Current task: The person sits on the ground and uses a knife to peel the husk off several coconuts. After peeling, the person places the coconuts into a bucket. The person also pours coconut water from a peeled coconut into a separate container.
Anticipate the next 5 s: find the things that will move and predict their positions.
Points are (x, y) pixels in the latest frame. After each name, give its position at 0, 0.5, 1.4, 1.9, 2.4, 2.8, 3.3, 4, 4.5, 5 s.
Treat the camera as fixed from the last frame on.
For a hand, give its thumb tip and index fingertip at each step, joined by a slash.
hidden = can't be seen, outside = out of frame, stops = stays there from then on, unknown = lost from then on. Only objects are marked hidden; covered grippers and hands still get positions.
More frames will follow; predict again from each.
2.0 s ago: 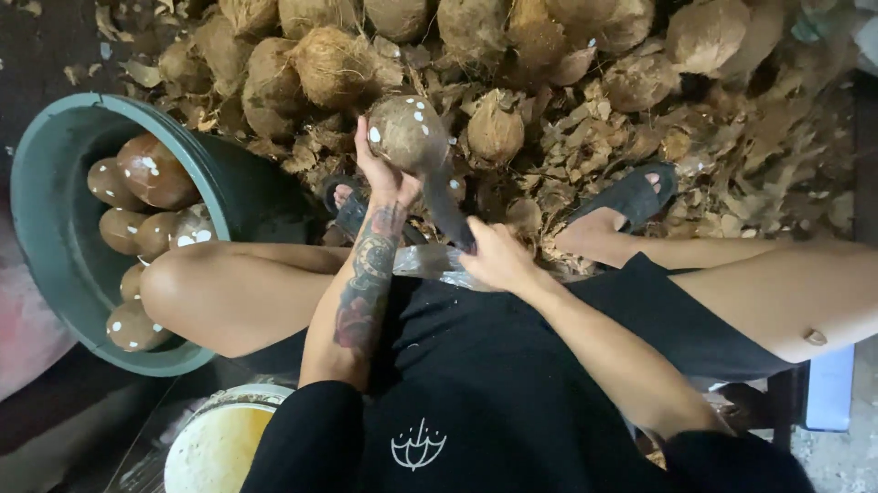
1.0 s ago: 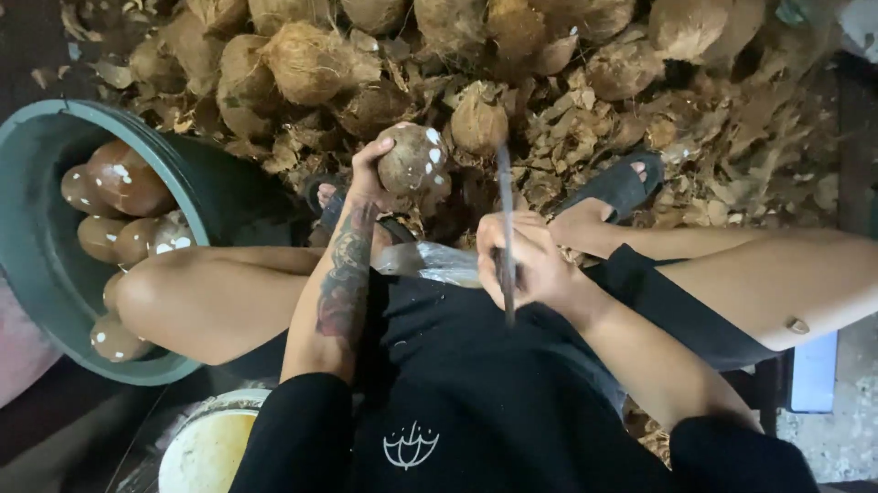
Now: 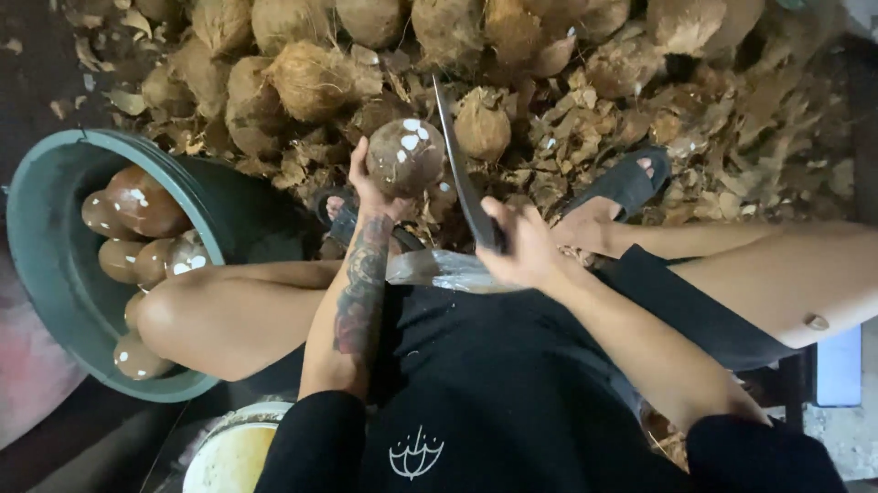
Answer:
curved machete knife: (461, 171) (451, 159) (450, 178) (488, 139) (488, 163) (444, 201) (497, 176) (542, 128) (526, 142) (505, 160)
peeled coconut with white spots: (406, 157) (398, 149) (410, 147) (393, 145) (396, 140) (410, 162) (410, 159) (428, 174) (274, 119) (120, 317)
left hand: (365, 138)/(396, 130) (358, 136)/(390, 127) (379, 140)/(399, 132) (340, 138)/(384, 118) (334, 130)/(384, 118) (372, 140)/(404, 138) (380, 134)/(399, 127) (409, 143)/(413, 143) (249, 116)/(256, 114) (36, 374)/(90, 316)
right hand: (475, 243)/(483, 233) (464, 238)/(472, 227) (481, 246)/(485, 232) (495, 210)/(503, 207) (491, 220)/(496, 221) (483, 237)/(487, 227) (501, 209)/(501, 205) (519, 168)/(530, 158) unknown

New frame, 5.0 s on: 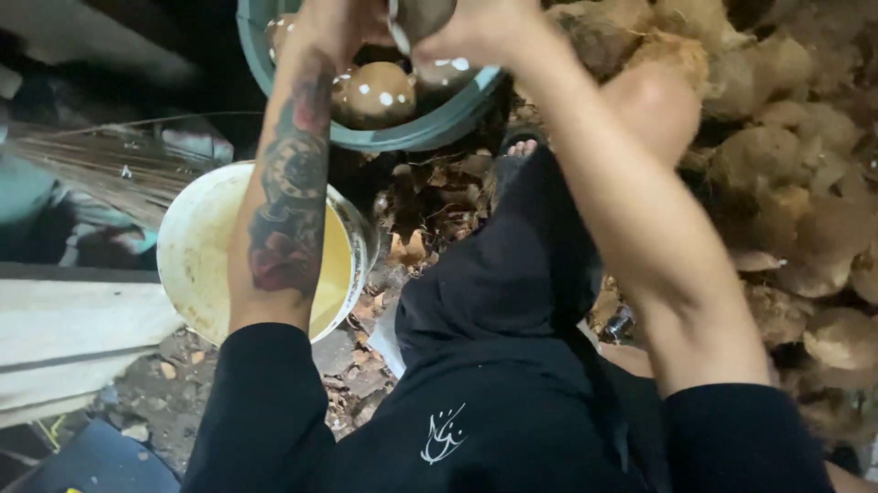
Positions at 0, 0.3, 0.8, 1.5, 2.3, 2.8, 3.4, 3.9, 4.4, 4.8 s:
curved machete knife: (841, 298) outside stops
peeled coconut with white spots: (423, 19) (403, 84) (405, 31) (395, 1) (434, 20) stops
small tan coconut: (651, 225) (651, 225) (651, 225) (651, 225) (651, 225) (651, 225) (651, 225) (651, 228) (728, 219) (693, 217)
left hand: outside (342, 31)/(405, 43) (339, 55)/(359, 34) (423, 55)/outside outside outside (758, 150)/(770, 130) (658, 175)/(663, 152) (721, 252)/(779, 176) (694, 258)/(750, 191)
right hand: (408, 76)/outside (418, 127)/(399, 43) (415, 70)/(434, 3) (426, 49)/(434, 20) (473, 29)/(462, 15) unknown

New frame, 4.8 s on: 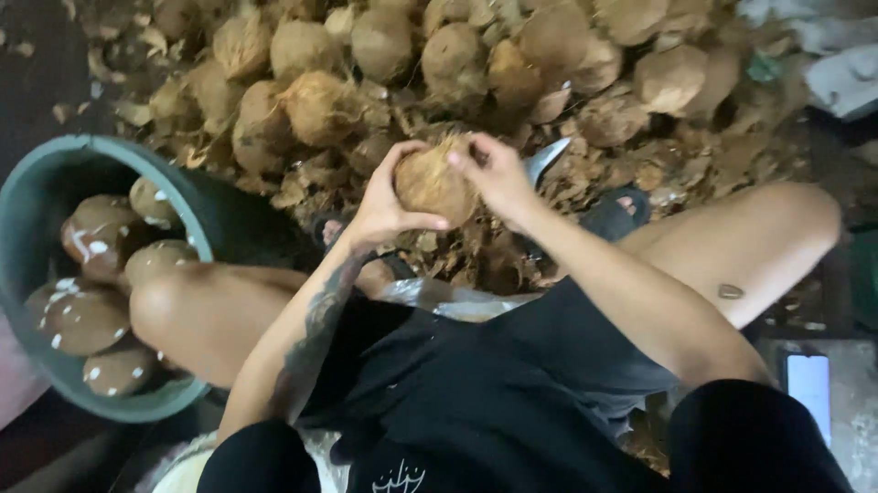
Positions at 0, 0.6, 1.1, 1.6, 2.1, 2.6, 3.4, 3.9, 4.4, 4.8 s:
small tan coconut: (436, 182) (425, 195) (413, 182) (402, 174) (375, 175) (378, 175) (410, 198) (420, 191) (394, 173) (393, 190)
left hand: (445, 228)/(427, 143) (445, 232)/(426, 153) (439, 217)/(416, 135) (450, 199)/(411, 138) (413, 186)/(381, 128) (398, 177)/(361, 133) (432, 208)/(420, 159) (439, 222)/(425, 150) (427, 201)/(398, 131) (411, 216)/(394, 138)
right hand: (449, 157)/(451, 143) (470, 147)/(457, 140) (421, 166)/(427, 143) (441, 111)/(436, 126) (457, 97)/(442, 70) (501, 103)/(502, 84) (407, 157)/(420, 151) (472, 83)/(460, 94) (421, 122)/(428, 130) (486, 103)/(496, 80)

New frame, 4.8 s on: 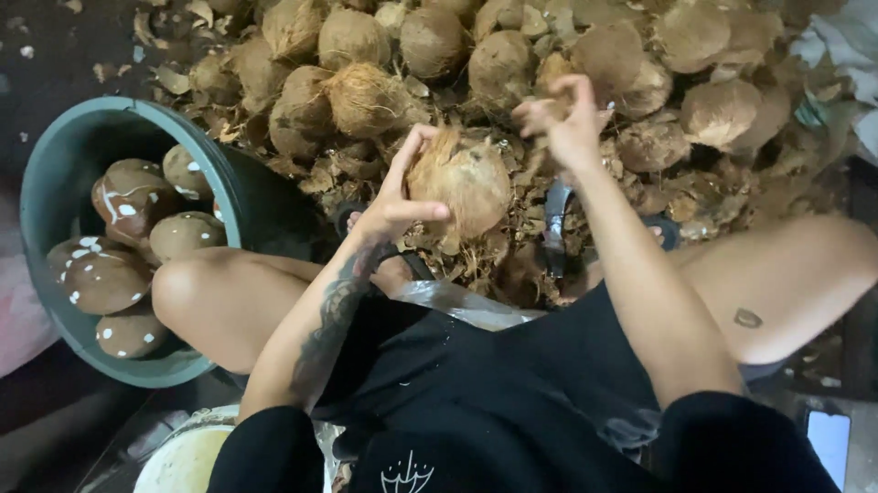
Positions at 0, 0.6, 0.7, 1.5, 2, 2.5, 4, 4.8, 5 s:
curved machete knife: (556, 212) (556, 212) (556, 212) (556, 212) (556, 212) (600, 174) (514, 259) (663, 300) (503, 273)
small tan coconut: (458, 186) (461, 195) (464, 201) (460, 196) (431, 174) (425, 169) (440, 200) (431, 201) (423, 192)
left hand: (457, 215)/(449, 134) (473, 210)/(468, 154) (474, 212)/(472, 160) (437, 156)/(468, 163) (413, 141)/(429, 136) (387, 133)/(423, 134) (413, 160)/(445, 164) (405, 170)/(430, 168) (397, 169)/(422, 162)
right hand: (539, 110)/(553, 88) (455, 162)/(460, 148) (465, 147)/(470, 149) (536, 119)/(534, 121) (636, 189)/(693, 190) (544, 244)/(554, 236) (500, 296)/(503, 307) (515, 299)/(517, 307) (501, 298)/(502, 300)

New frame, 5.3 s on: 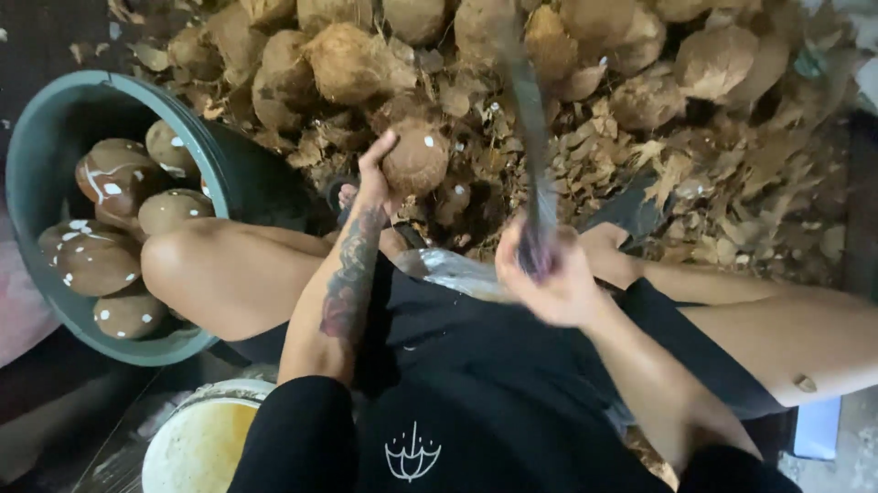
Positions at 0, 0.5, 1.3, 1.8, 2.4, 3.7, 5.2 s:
curved machete knife: (532, 151) (520, 175) (481, 198) (557, 160) (531, 162) (667, 352) (503, 178)
left hand: (389, 134)/(408, 128) (392, 122)/(378, 155) (385, 126)/(407, 124) (375, 135)/(421, 141) (383, 127)/(414, 130) (400, 136)/(416, 136) (403, 131)/(426, 133)

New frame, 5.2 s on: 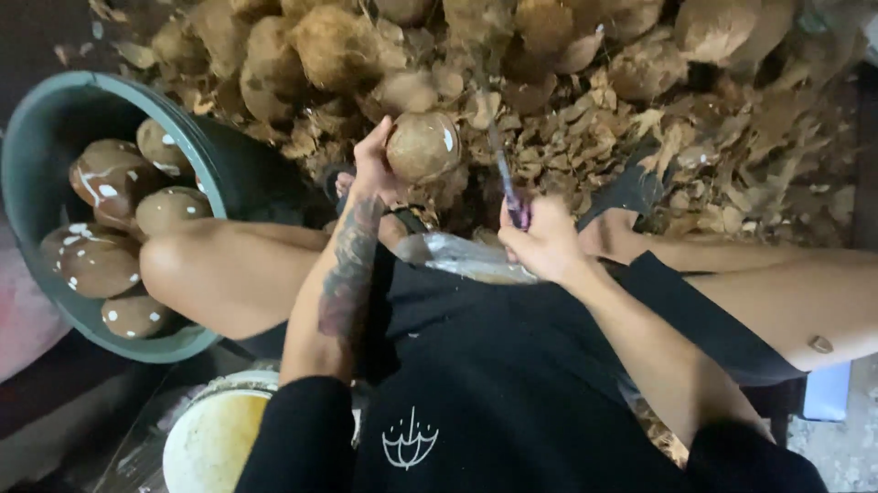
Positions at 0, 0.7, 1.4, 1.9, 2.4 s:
curved machete knife: (499, 157) (587, 191) (638, 280) (447, 136) (185, 372)
small tan coconut: (423, 148) (419, 160) (408, 153) (337, 83) hidden
left hand: (398, 118)/(421, 118) (408, 130)/(418, 138) (388, 114)/(405, 127) (285, 73)/(332, 59) unknown
right hand: (501, 238)/(508, 250) (500, 247)/(500, 255) (495, 237)/(500, 253) (471, 218)/(478, 231) (340, 410)/(347, 403)

